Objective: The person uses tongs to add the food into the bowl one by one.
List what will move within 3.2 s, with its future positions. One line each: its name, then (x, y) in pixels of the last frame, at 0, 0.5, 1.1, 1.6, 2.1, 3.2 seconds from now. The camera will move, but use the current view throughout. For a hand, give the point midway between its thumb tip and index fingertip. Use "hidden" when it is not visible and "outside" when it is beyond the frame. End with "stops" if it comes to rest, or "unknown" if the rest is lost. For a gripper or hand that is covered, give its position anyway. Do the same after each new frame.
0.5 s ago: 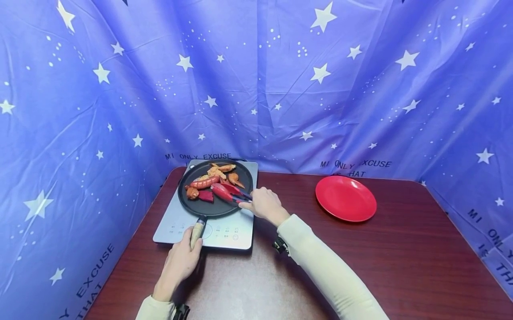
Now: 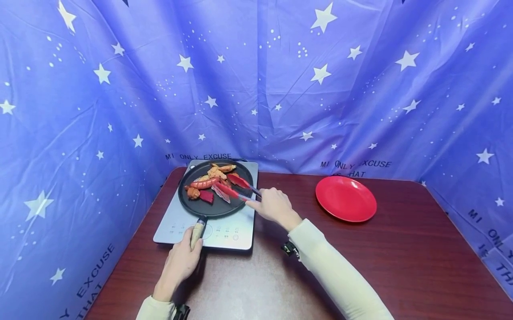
red-tipped metal tongs: (240, 189) (276, 188) (317, 194) (336, 202) (351, 207) (357, 218)
right hand: (261, 204) (294, 204) (331, 206) (350, 215) (364, 226) (370, 233)

